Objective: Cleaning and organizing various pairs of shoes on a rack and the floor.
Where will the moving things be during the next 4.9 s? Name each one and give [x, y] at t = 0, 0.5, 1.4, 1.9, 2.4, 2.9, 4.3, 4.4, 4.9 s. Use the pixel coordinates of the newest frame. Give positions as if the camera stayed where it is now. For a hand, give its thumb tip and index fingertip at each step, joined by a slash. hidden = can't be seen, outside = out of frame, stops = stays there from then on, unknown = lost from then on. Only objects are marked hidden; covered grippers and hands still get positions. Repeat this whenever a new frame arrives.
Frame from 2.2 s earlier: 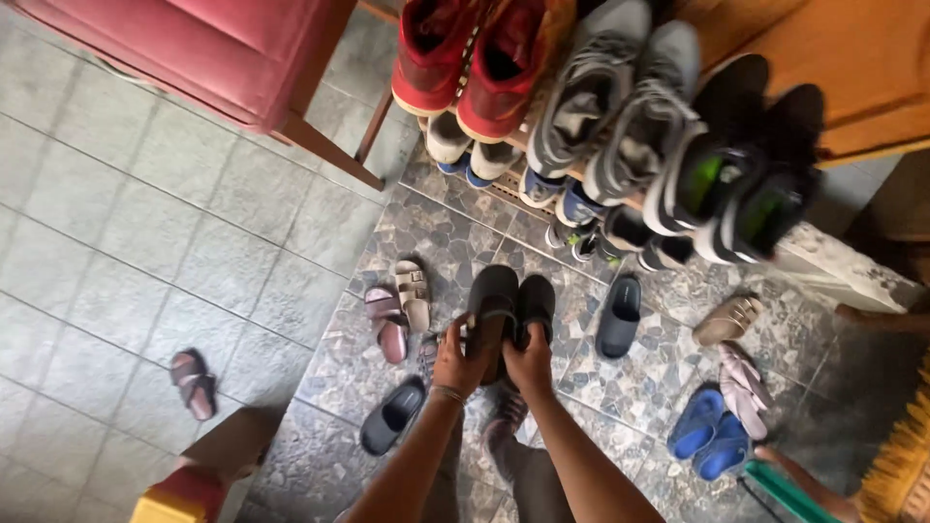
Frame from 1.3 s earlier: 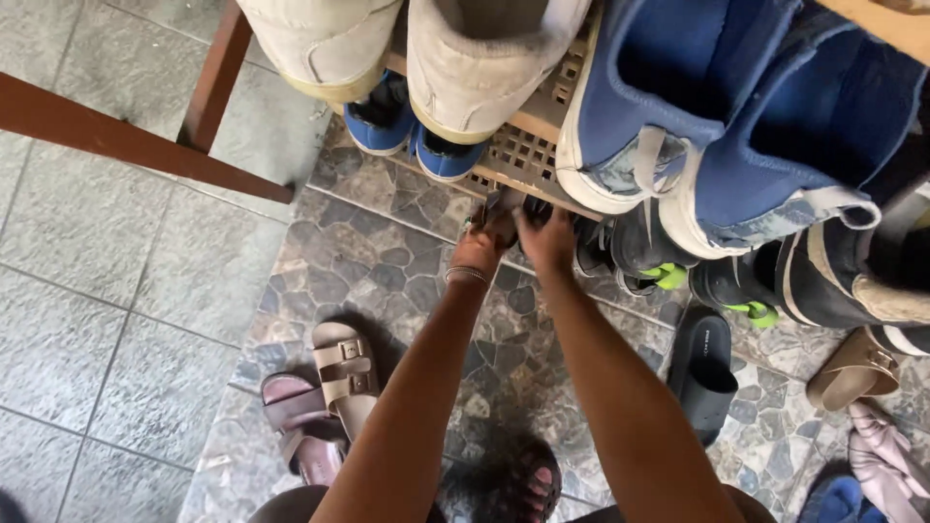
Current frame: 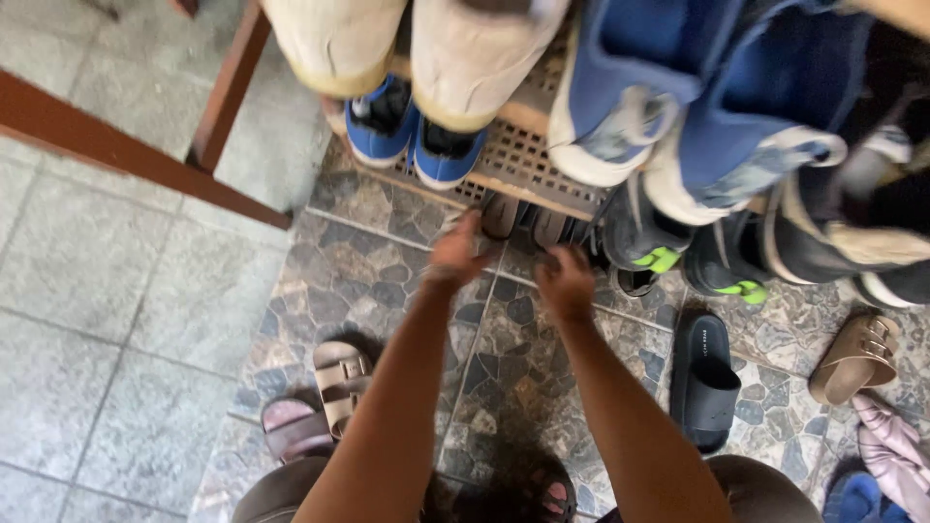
left hand: [479, 250]/[466, 217] [359, 139]/[341, 105] [334, 141]/[317, 121] [333, 263]/[315, 241] outside outside outside outside outside
right hand: [547, 264]/[553, 257] [673, 275]/[665, 272] [670, 278]/[693, 268] [708, 328]/[720, 310] [593, 390]/[600, 409] outside outside outside outside

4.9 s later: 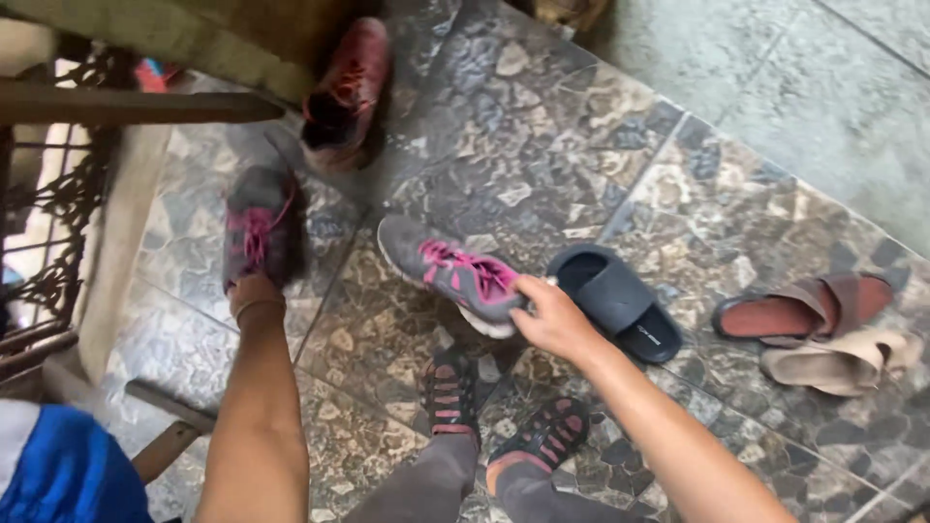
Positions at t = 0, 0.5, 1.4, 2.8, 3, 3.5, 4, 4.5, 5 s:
grey sneaker with pink laces: [259, 230] [345, 317] hidden hidden hidden hidden hidden hidden hidden
grey sneaker with pink laces: [453, 273] [718, 387] hidden hidden hidden hidden hidden hidden hidden
left hand: [275, 274]/[260, 273] [382, 301]/[360, 291] unknown
right hand: [514, 310]/[513, 288] [707, 451]/[684, 409] unknown

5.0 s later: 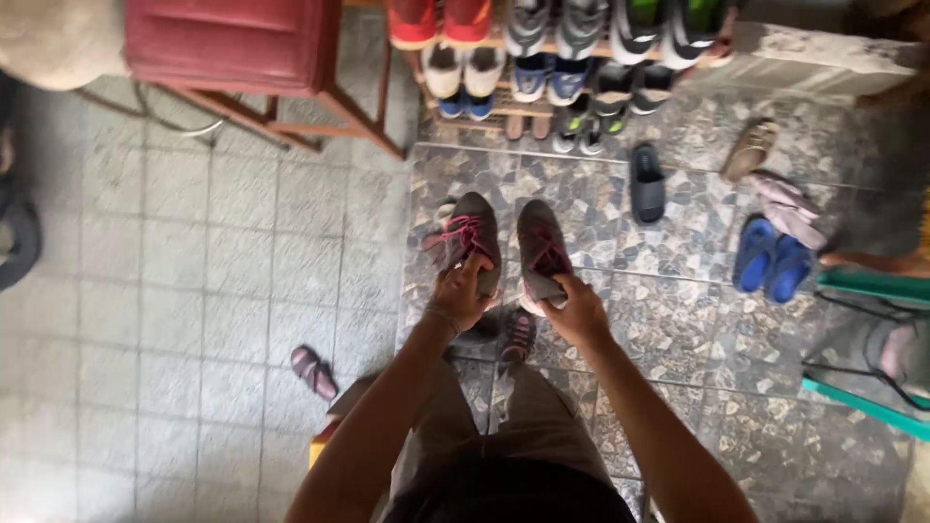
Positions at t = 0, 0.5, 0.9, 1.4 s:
grey sneaker with pink laces: [471, 243] [471, 225] [472, 168] [499, 120]
grey sneaker with pink laces: [542, 253] [522, 226] [521, 178] [535, 124]
left hand: [494, 293]/[488, 264] [492, 266]/[486, 232] [484, 227]/[491, 197] [500, 160]/[512, 139]
right hand: [540, 302]/[554, 277] [520, 277]/[532, 254] [515, 233]/[526, 212] [530, 155]/[535, 142]

